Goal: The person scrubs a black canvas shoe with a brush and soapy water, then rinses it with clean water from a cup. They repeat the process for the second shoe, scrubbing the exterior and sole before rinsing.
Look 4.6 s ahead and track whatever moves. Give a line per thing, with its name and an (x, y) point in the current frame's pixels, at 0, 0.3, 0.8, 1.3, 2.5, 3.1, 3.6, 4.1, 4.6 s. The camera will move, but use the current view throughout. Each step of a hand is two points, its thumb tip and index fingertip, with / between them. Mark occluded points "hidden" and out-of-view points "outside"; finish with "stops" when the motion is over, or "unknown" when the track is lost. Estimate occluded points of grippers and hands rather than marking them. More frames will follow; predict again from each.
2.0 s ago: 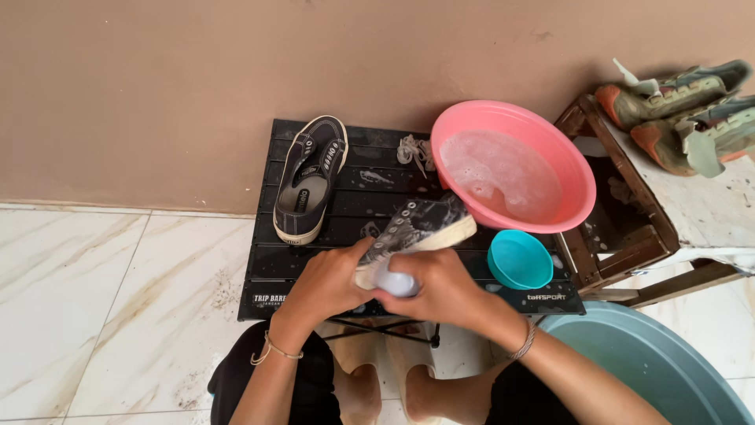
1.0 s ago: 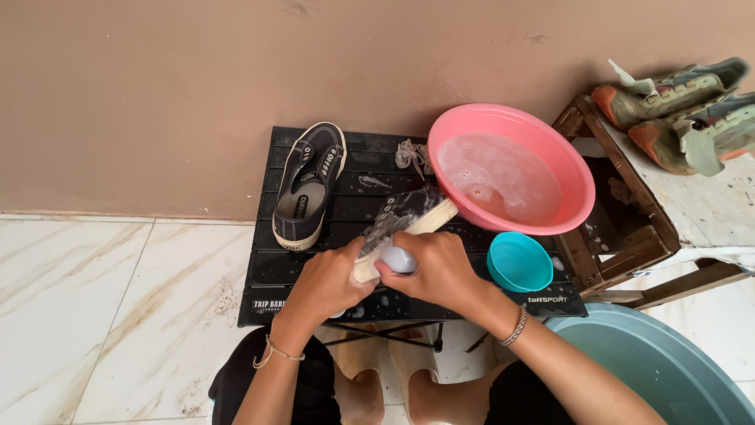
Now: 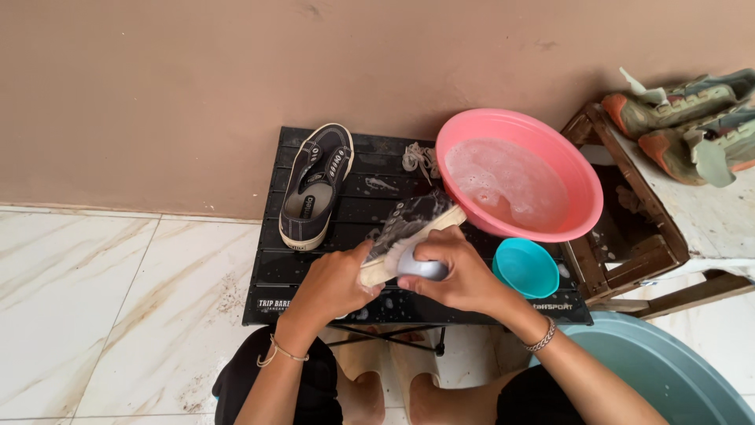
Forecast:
black canvas shoe with white sole: (407, 234) (404, 237) (409, 238) (405, 241) (399, 259) (403, 267) (407, 263) (405, 265) (401, 269)
pale blue scrub brush: (418, 263) (438, 242) (427, 257) (446, 232) (418, 239) (425, 234) (453, 220) (509, 209) (433, 260)
left hand: (378, 290)/(372, 243) (379, 291)/(374, 244) (378, 292)/(375, 244) (369, 292)/(372, 244) (367, 302)/(375, 253) (372, 316)/(380, 257) (357, 308)/(383, 253) (380, 332)/(385, 262) (403, 271)/(404, 262)
right hand: (399, 282)/(423, 277) (411, 255)/(434, 254) (406, 273)/(429, 270) (430, 244)/(445, 236) (403, 249)/(414, 241) (413, 239)/(427, 233) (436, 223)/(454, 213) (497, 209)/(511, 208) (425, 276)/(433, 258)

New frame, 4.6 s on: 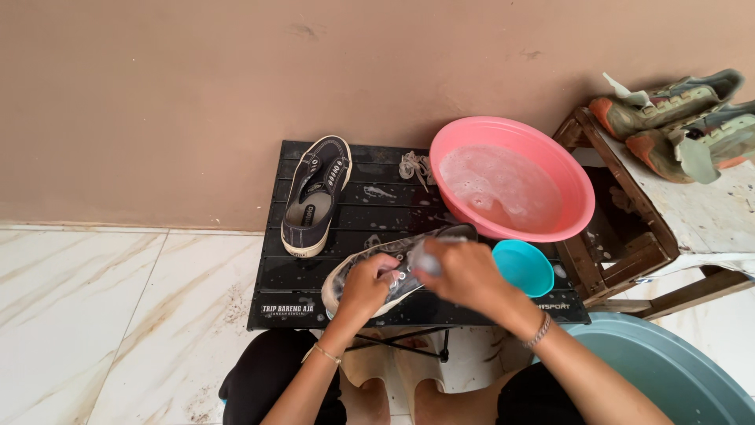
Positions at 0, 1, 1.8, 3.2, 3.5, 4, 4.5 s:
black canvas shoe with white sole: (399, 272) (395, 267) (384, 244) (372, 240) (371, 248) (365, 260) (363, 262)
pale blue scrub brush: (427, 260) (415, 262) (398, 268) (420, 232) (446, 220) (429, 232) (405, 233)
left hand: (400, 273)/(401, 265) (397, 262)/(399, 251) (369, 227)/(380, 219) (375, 264)/(387, 221) (365, 277)/(382, 237) (356, 289)/(379, 246) (345, 285)/(383, 242)
right hand: (420, 275)/(427, 258) (403, 278)/(405, 271) (383, 279)/(402, 271) (404, 244)/(417, 229) (435, 227)/(451, 214) (408, 243)/(422, 238) (389, 241)/(415, 245)

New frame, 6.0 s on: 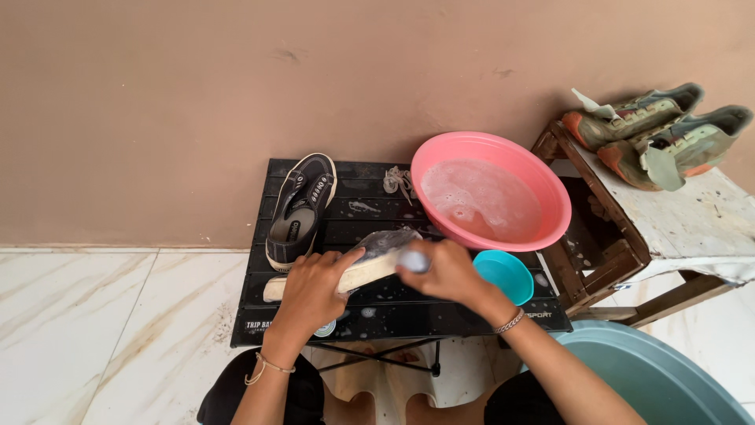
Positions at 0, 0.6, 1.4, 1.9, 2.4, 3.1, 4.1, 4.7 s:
black canvas shoe with white sole: (347, 266) (343, 262) (343, 259) (341, 262) (373, 243) (384, 260) (387, 274) (362, 280)
pale blue scrub brush: (412, 261) (397, 247) (410, 238) (424, 232) (462, 241) (469, 216) (464, 246) (450, 263)
left hand: (339, 297)/(361, 251) (348, 291)/(357, 245) (345, 288)/(355, 247) (333, 291)/(342, 246) (349, 281)/(356, 233) (407, 268)/(402, 238) (412, 288)/(429, 264) (389, 289)/(404, 265)
right hand: (396, 273)/(404, 258) (389, 258)/(399, 240) (400, 248)/(410, 240) (411, 240)/(424, 233) (451, 196)/(441, 218) (445, 233)/(466, 223) (448, 252)/(469, 245) (431, 277)/(442, 275)

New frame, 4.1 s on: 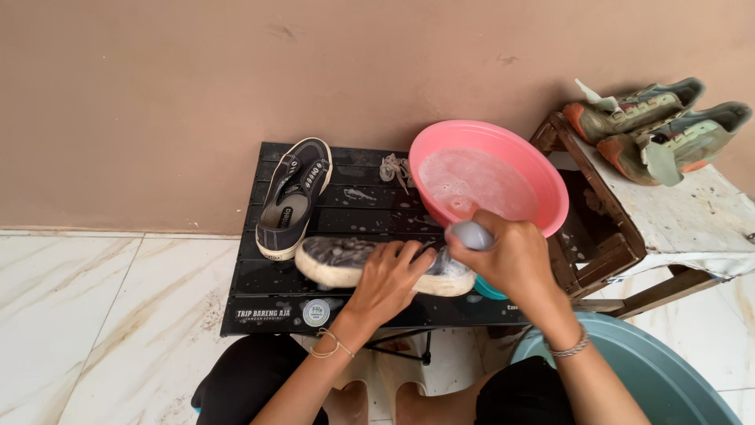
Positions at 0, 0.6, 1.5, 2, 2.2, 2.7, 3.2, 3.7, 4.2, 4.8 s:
black canvas shoe with white sole: (385, 264) (360, 270) (349, 275) (349, 274) (347, 272) (347, 274) (354, 272) (411, 259) (390, 239) (369, 235)
pale blue scrub brush: (467, 237) (453, 254) (432, 262) (430, 276) (434, 259) (448, 265) (463, 235) (519, 217) (454, 238) (413, 261)
left hand: (410, 279)/(429, 255) (387, 279)/(404, 255) (375, 271)/(396, 246) (379, 271)/(392, 241) (381, 268)/(390, 235) (384, 274)/(393, 246) (388, 272)/(392, 247) (423, 280)/(437, 244) (392, 262)/(367, 236) (334, 231)/(380, 246)
right hand: (451, 243)/(472, 236) (433, 269)/(444, 266) (413, 281)/(424, 268) (414, 299)/(422, 282) (411, 279)/(425, 267) (435, 285)/(448, 273) (445, 243)/(461, 246) (513, 204)/(522, 221) (436, 243)/(452, 248) (398, 271)/(416, 269)

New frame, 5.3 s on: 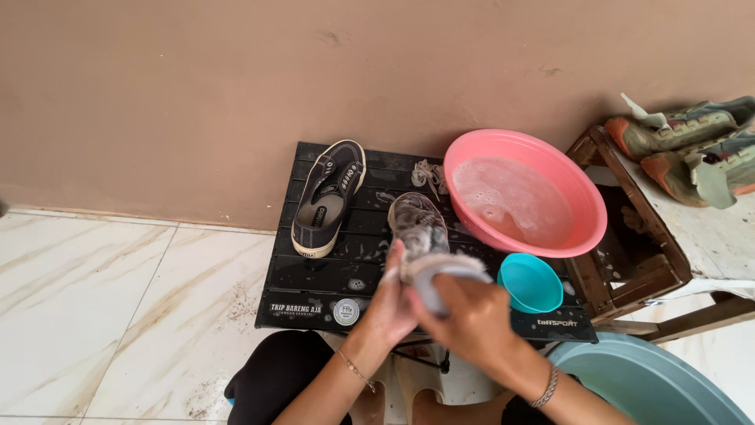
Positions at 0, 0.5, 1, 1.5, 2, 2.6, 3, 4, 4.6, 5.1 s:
black canvas shoe with white sole: (419, 238) (419, 239) (418, 239) (423, 235) (424, 235) (416, 238) (412, 234) (409, 239) (409, 243) (404, 249)
pale blue scrub brush: (440, 282) (428, 300) (456, 267) (456, 271) (439, 297) (450, 272) (422, 290) (451, 256) (422, 280) (426, 239)
left hand: (400, 240)/(439, 248) (409, 251)/(430, 263) (409, 247)/(435, 251) (435, 268)/(447, 253) (419, 260)/(424, 261) (390, 251)/(420, 250) (376, 252)/(408, 253) (415, 293)/(380, 249) (410, 311)/(383, 271) (409, 301)/(395, 289)
right hand: (411, 290)/(440, 298) (403, 321)/(426, 318) (436, 281)/(456, 271) (427, 273)/(457, 292) (417, 325)/(435, 317) (427, 280)/(453, 291) (407, 302)/(431, 305) (441, 269)/(455, 256) (409, 285)/(411, 280) (413, 249)/(428, 240)

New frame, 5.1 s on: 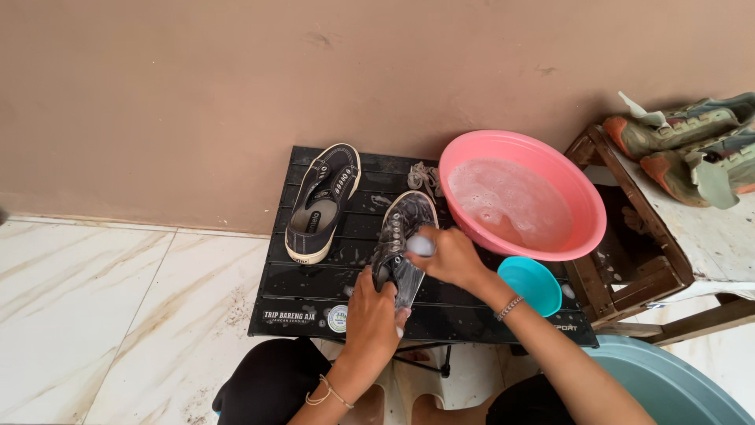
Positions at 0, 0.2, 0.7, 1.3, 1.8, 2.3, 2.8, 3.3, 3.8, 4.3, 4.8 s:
black canvas shoe with white sole: (399, 255) (397, 254) (399, 251) (391, 253) (389, 259) (390, 259) (388, 257) (383, 263) stops
pale blue scrub brush: (420, 246) (409, 257) (423, 230) (408, 274) (413, 252) (421, 232) (433, 239) (403, 256) (429, 228) (413, 261) (413, 241)
left hand: (405, 309)/(389, 297) (401, 309)/(392, 294) (401, 307)/(395, 295) (371, 313)/(374, 304) (382, 312)/(371, 293) (377, 312)/(382, 292) (383, 328)/(390, 293) (375, 310)/(380, 298) (385, 303)/(404, 295) (384, 296)/(397, 294) (390, 301)/(399, 301)
right hand: (407, 256)/(422, 246) (395, 266)/(401, 263) (412, 236)/(428, 230) (390, 275)/(398, 274) (390, 257)/(410, 251) (405, 239)/(430, 231) (417, 242)/(439, 242) (384, 264)/(395, 259) (414, 230)/(423, 223) (393, 263)/(397, 256) (400, 247)/(419, 240)

